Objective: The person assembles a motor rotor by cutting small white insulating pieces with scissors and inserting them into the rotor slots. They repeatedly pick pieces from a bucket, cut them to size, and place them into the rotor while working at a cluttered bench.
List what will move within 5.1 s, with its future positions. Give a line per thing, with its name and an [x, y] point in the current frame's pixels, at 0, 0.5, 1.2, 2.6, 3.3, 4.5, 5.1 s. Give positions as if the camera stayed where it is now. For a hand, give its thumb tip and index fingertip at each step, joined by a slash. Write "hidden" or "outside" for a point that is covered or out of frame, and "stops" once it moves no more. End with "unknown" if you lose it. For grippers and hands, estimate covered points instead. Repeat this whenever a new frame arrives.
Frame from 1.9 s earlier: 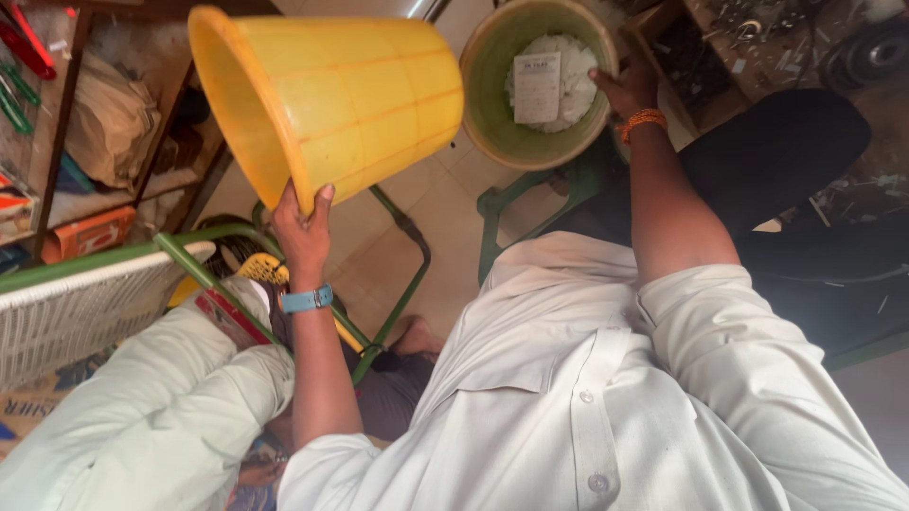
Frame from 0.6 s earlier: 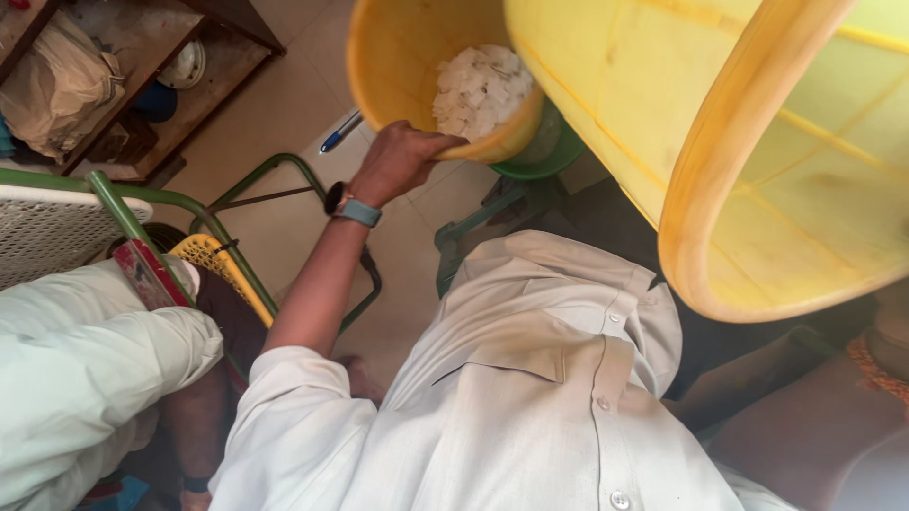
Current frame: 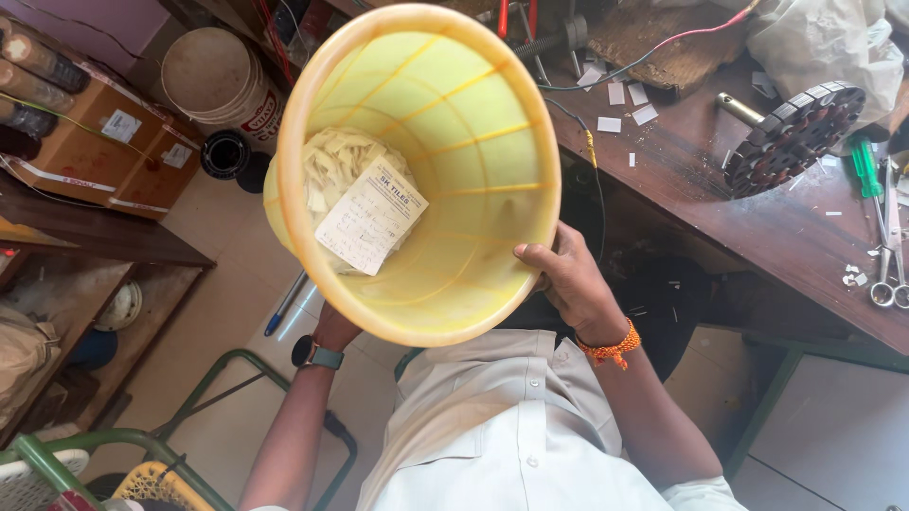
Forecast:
deep yellow plastic bucket: [276, 206] [348, 246] hidden hidden hidden hidden hidden
pale yellow bucket with paper slip: [418, 176] [500, 203] [418, 236] stops
handful of white insulating pieces: hidden hidden hidden hidden [449, 237] [821, 226] [821, 226]
left hand: [388, 297]/[386, 279] [396, 295]/[423, 283] [359, 304]/[356, 298] [461, 271]/[446, 252] [473, 227]/[468, 232] [709, 278]/[732, 272] [628, 329]/[642, 317]
right hand: [521, 247]/[515, 226] [570, 235]/[562, 229] [552, 201]/[552, 179] [761, 404]/[763, 403] [744, 414]/[747, 406] [839, 333]/[845, 316] [798, 325]/[814, 328]

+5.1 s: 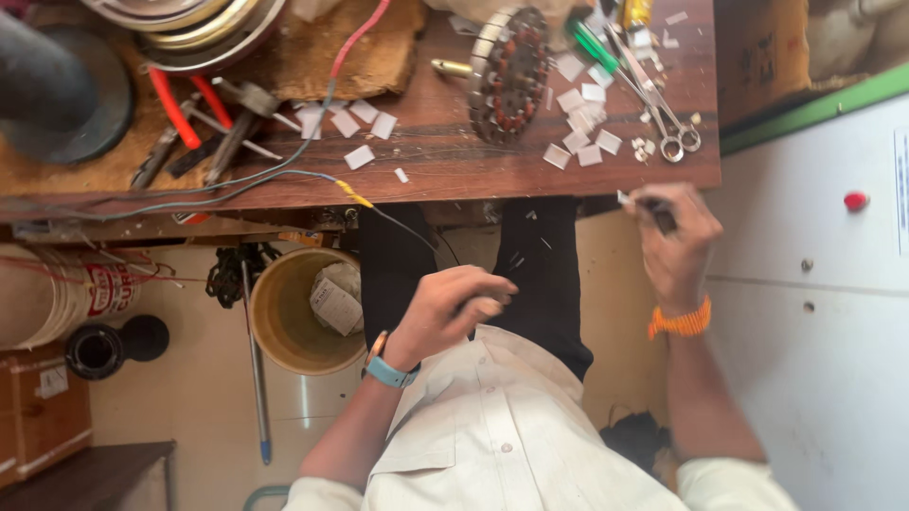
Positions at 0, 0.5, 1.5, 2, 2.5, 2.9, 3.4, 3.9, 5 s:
slotted motor rotor with shaft: [508, 75] [508, 75] [514, 65] [506, 51] [527, 64] [520, 72] [529, 67] [520, 80] [520, 80]
small white insulating piece: [623, 199] [541, 291] [503, 55] hidden hidden hidden hidden hidden hidden
small white insulating piece: [557, 156] [557, 156] [557, 156] [557, 156] [560, 149] [570, 187] [591, 180] hidden [553, 241]
left hand: [501, 306]/[506, 286] [525, 323]/[536, 301] [502, 79]/[483, 19] [529, 78]/[491, 28] [522, 41]/[494, 51] [514, 76]/[486, 40] [508, 74]/[463, 26] [530, 275]/[527, 251] [544, 244]/[544, 229]
right hand: [631, 198]/[641, 195] [547, 289]/[557, 284] [507, 42]/[513, 38] [538, 49]/[533, 37] [544, 207]/[569, 144] [566, 191]/[575, 188] [599, 175]/[601, 169] [546, 240]/[545, 244] [557, 236]/[567, 233]

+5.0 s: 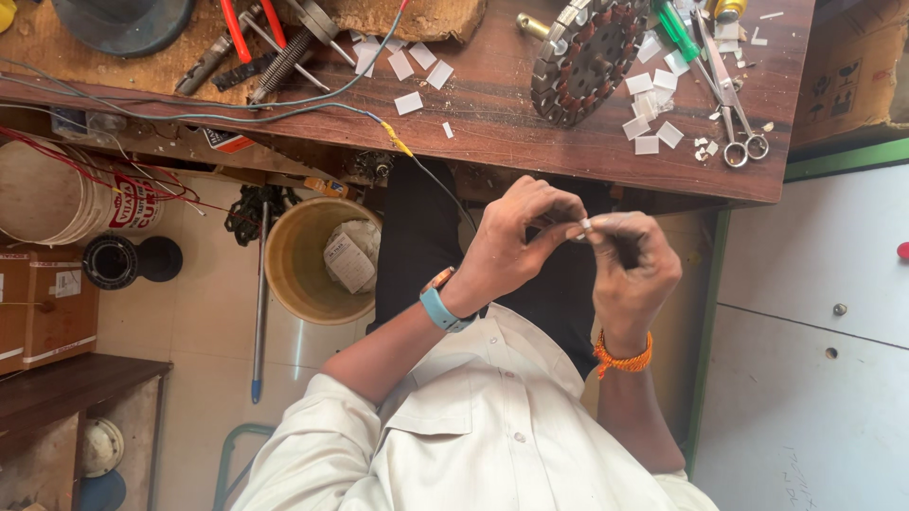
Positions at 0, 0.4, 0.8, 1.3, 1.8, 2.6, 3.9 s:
slotted motor rotor with shaft: [588, 54] [588, 54] [588, 54] [588, 54] [588, 54] [554, 91] [568, 69]
small white insulating piece: [585, 226] [578, 225] [579, 220] [583, 224] [615, 158] hidden hidden
left hand: [574, 229]/[577, 213] [571, 228]/[572, 217] [573, 248]/[561, 231] [575, 226]/[561, 230] [558, 107]/[529, 52] [524, 107]/[530, 71] [563, 122]/[545, 44]
right hand: [589, 224]/[600, 223] [585, 217]/[592, 215] [576, 229]/[582, 230] [576, 233]/[590, 229] [634, 168]/[642, 176] outside [565, 67]/[574, 63]

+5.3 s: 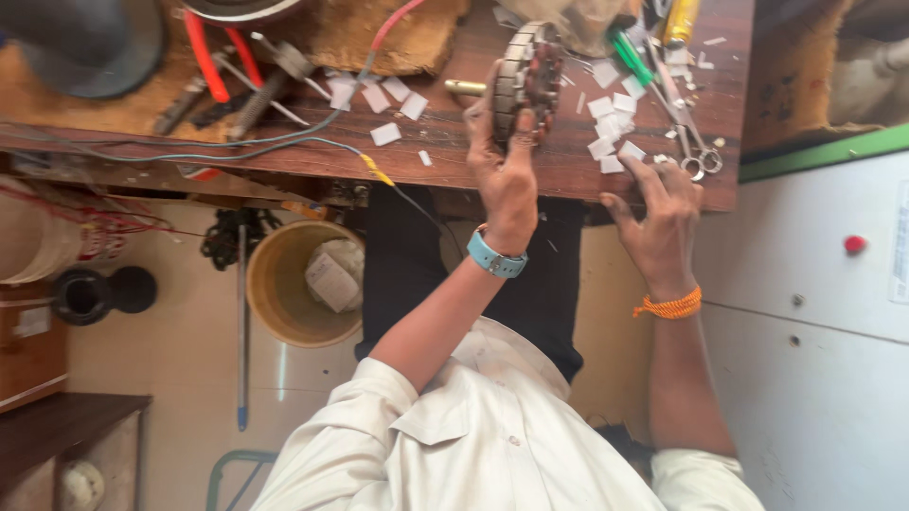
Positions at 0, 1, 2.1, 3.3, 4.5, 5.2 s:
slotted motor rotor with shaft: [527, 89] [521, 111] stops
steel scissors: [687, 125] [687, 125] [687, 125] [705, 268] [606, 285] [617, 285]
small white insulating piece: [385, 133] [385, 133] [388, 132] [613, 214] [609, 234] [613, 243]
left hand: [534, 111]/[501, 62] [277, 253]/[281, 241] [392, 137]/[378, 118] [609, 214]/[623, 199] [605, 229]/[609, 228] [612, 233]/[613, 241]
right hand: [602, 197]/[627, 162] [631, 181]/[628, 174] [528, 173]/[529, 157] [622, 302]/[625, 280] [569, 360]/[564, 305] [590, 352]/[591, 327]

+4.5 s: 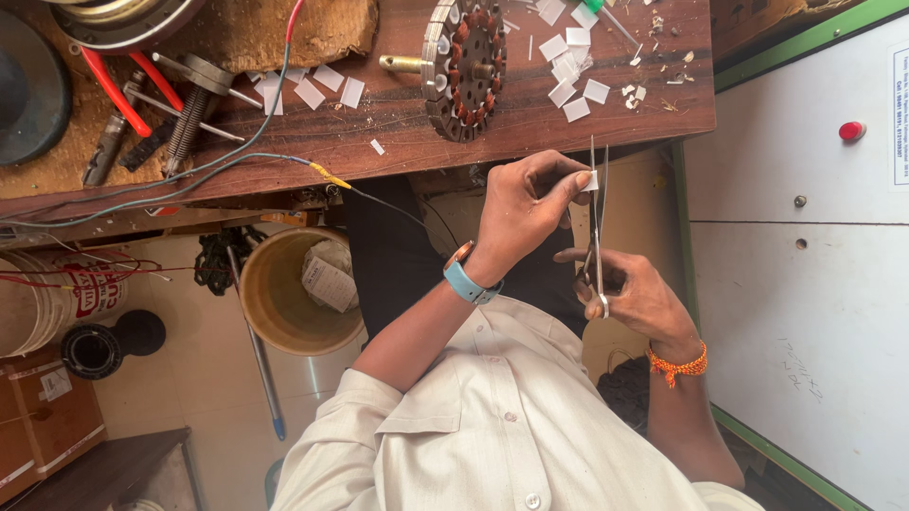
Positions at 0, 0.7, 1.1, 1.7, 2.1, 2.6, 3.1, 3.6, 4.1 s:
steel scissors: [596, 234] [609, 231] [612, 243] [591, 247] [687, 128] [638, 56] [646, 58] stops
small white insulating piece: [589, 180] [597, 188] [608, 198] [583, 203] [497, 215] [476, 236] [503, 216] [514, 209] [504, 226]
left hand: [584, 177]/[588, 175] [593, 179]/[596, 186] [600, 187]/[602, 196] [583, 195]/[581, 200] [494, 215]/[496, 210] [471, 237]/[470, 236] [494, 221]/[494, 221] [514, 234]/[513, 205] [503, 227]/[482, 233]
right hand: [573, 318]/[559, 262] [594, 304]/[591, 277] [587, 329]/[587, 293] [572, 317]/[579, 316] [653, 163]/[703, 129] [668, 85]/[683, 75] [507, 227]/[506, 202] [523, 207]/[517, 197] [512, 238]/[515, 225]

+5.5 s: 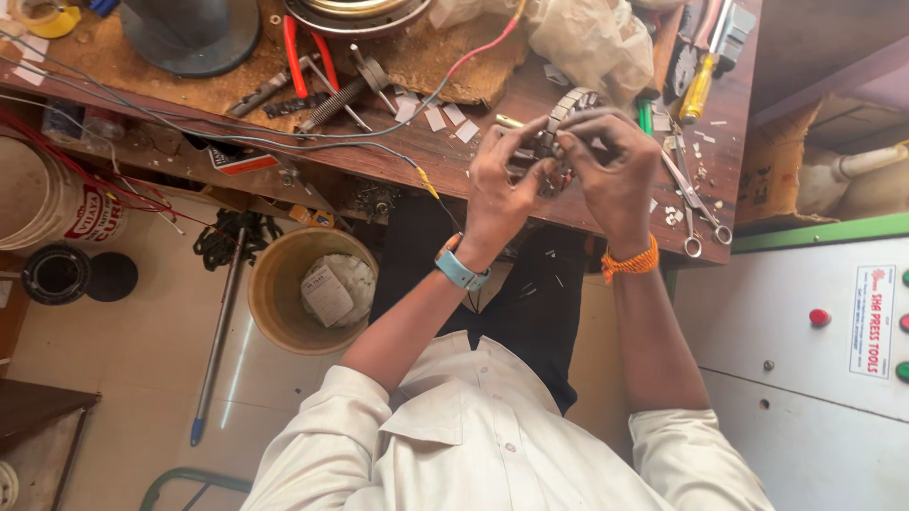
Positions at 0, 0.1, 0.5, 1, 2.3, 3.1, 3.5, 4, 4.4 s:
slotted motor rotor with shaft: [568, 139] [566, 138] [567, 133] [571, 133] [564, 126] [561, 130] [565, 131] [561, 120] [558, 121]
small white insulating piece: [565, 150] [567, 139] hidden hidden hidden hidden hidden [582, 132] hidden
left hand: [544, 166]/[544, 116] [544, 168]/[543, 115] [548, 168]/[545, 116] [554, 160]/[556, 114] [561, 165]/[554, 115] [559, 165]/[554, 113] [565, 165]/[556, 113] [569, 166]/[558, 113] [567, 173]/[559, 112]
right hand: [563, 134]/[567, 133] [574, 132]/[576, 133] [566, 131]/[574, 137] [565, 126]/[580, 137] [568, 147]/[574, 132] [582, 148]/[572, 133] [582, 139]/[594, 128] [583, 141]/[593, 128] [577, 142]/[582, 132]

